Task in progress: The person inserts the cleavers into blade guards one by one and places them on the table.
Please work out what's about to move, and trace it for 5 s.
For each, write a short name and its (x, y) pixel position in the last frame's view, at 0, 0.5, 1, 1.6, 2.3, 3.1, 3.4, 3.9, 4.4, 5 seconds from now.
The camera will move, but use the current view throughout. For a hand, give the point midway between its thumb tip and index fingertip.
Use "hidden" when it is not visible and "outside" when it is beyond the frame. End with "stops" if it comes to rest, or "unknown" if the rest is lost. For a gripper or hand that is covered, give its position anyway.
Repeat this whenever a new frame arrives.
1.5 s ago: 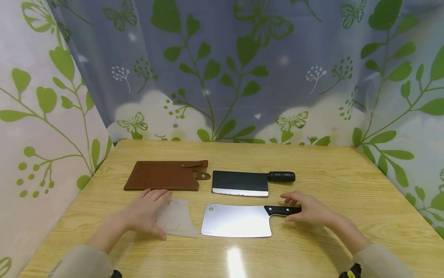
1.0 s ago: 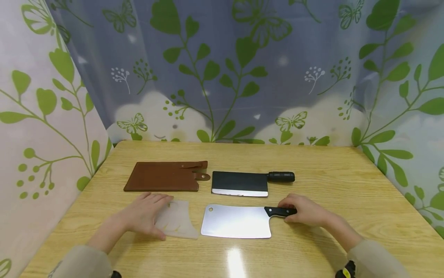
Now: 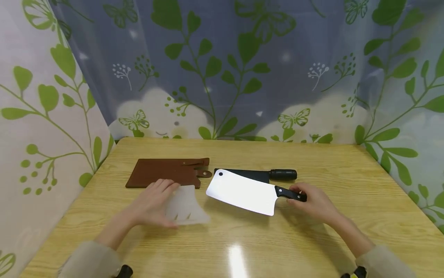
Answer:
silver cleaver with riveted black handle: (255, 195) (251, 189) (250, 193) (249, 188) (251, 191) (254, 194) (254, 194) (251, 202) (255, 208) (253, 212)
translucent white plastic blade guard: (178, 206) (182, 200) (185, 200) (183, 201) (185, 202) (187, 204) (186, 204) (184, 199) (184, 203) (184, 206)
left hand: (182, 202) (186, 197) (189, 197) (188, 198) (190, 198) (191, 199) (191, 199) (187, 196) (188, 198) (189, 200)
right hand: (284, 194) (283, 191) (281, 195) (280, 189) (280, 191) (284, 193) (283, 192) (280, 197) (282, 199) (280, 203)

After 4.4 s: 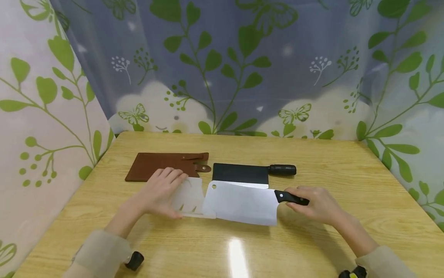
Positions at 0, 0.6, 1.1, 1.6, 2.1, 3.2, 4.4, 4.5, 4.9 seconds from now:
silver cleaver with riveted black handle: (254, 204) (251, 207) (248, 203) (248, 207) (247, 209) (244, 208) (240, 207) stops
translucent white plastic blade guard: (182, 198) (182, 200) (186, 200) (189, 202) (188, 204) (197, 205) (210, 207) stops
left hand: (187, 193) (188, 195) (191, 196) (193, 197) (192, 198) (198, 198) (212, 202) stops
right hand: (281, 195) (279, 198) (276, 196) (276, 196) (274, 199) (275, 197) (267, 197) (268, 197) (265, 195)

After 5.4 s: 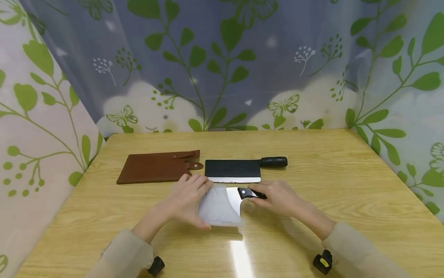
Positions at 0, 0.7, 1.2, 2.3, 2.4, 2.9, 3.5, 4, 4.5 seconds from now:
silver cleaver with riveted black handle: (223, 203) (204, 203) (198, 207) stops
translucent white plastic blade guard: (209, 206) (192, 205) (185, 211) (176, 213) stops
brown leather sheath: (159, 167) (159, 167) (159, 167) (159, 167) (159, 167) (161, 170) (162, 168) (165, 162) (170, 168)
left hand: (211, 203) (194, 200) (189, 206) unknown
right hand: (248, 191) (234, 192) (228, 196) (265, 161) (265, 161) (267, 163) (269, 173) (274, 166) (269, 167)

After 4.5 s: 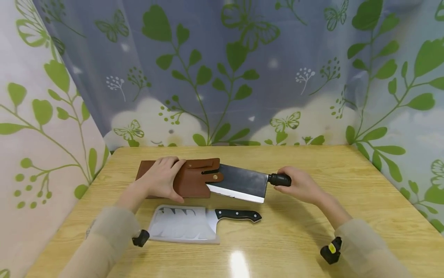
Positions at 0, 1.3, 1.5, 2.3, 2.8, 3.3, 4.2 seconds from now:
black-bladed cleaver: (247, 182) (240, 190) (239, 192) (238, 194) (242, 186) (244, 183) (247, 180)
brown leather sheath: (182, 178) (195, 189) (197, 189) (199, 191) stops
left hand: (187, 178) (201, 189) (204, 188) (205, 191) stops
right hand: (273, 180) (255, 183) (252, 182) (254, 184) (247, 182) stops

